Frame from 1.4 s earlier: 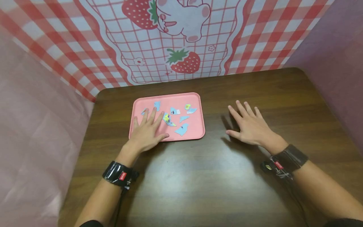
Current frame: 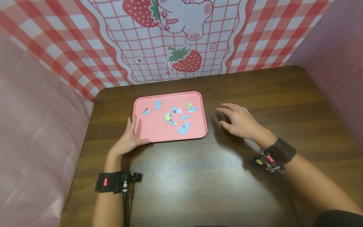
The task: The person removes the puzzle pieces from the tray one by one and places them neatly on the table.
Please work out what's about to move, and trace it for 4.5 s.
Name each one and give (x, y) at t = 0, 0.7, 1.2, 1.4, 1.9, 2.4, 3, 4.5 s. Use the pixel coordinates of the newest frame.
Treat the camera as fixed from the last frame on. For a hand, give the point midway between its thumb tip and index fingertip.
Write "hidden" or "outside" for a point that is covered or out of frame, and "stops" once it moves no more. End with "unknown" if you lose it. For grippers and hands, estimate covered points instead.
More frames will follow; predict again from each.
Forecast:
small blue and white puzzle piece: (193, 110) (193, 110) (193, 109) (192, 110) (192, 111) (198, 104) (206, 97) (214, 101)
right hand: (222, 115) (203, 110) (195, 111) (195, 111) (198, 110) (202, 102) (211, 92) (218, 96)

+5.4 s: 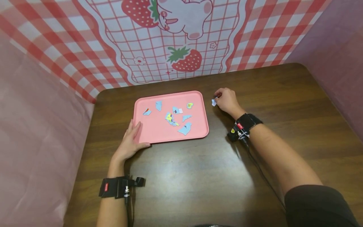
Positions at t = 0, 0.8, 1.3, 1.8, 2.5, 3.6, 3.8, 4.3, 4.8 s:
large light blue puzzle piece: (185, 129) (185, 129) (185, 129) (185, 129) (182, 130) (191, 125) (201, 113) (220, 101) (226, 100)
right hand: (219, 97) (211, 97) (192, 116) (187, 130) (187, 130) (195, 120) (204, 112) (225, 99) (230, 99)

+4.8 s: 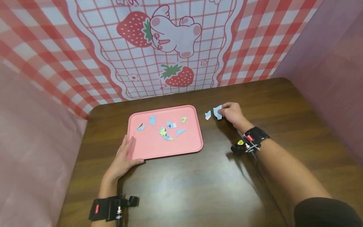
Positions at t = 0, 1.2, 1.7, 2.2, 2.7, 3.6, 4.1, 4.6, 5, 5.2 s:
right hand: (222, 111) (224, 109) (224, 109) (224, 108) (221, 106) (194, 114) (184, 119) (173, 128) (170, 133) (169, 133)

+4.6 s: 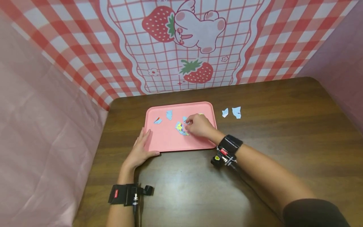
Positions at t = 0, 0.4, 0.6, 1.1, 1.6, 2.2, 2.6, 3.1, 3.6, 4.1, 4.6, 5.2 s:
large blue and yellow puzzle piece: (180, 129) (180, 129) (179, 127) (178, 128) (178, 128) (177, 129) (179, 128) (181, 128) (186, 125) (199, 121) (204, 119) (224, 114)
right hand: (189, 125) (186, 129) (186, 129) (185, 129) (185, 127) (184, 127) (186, 127) (188, 127) (193, 124) (205, 121) (211, 119) (231, 113)

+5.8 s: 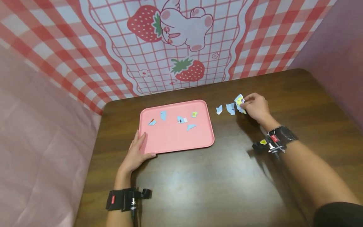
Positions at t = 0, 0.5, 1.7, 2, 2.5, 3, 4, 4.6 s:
right hand: (244, 103) (249, 104) (246, 104) (227, 107) (208, 114) (193, 124) (192, 129) (191, 127)

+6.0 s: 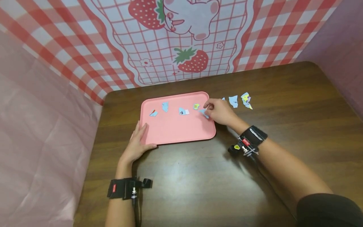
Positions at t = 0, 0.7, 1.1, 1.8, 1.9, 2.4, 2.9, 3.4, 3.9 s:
narrow light blue puzzle piece: (204, 112) (219, 108) (222, 114) (220, 113) (221, 113) (222, 114) stops
right hand: (209, 109) (222, 106) (225, 112) (224, 112) (222, 112) (205, 111) (191, 114) stops

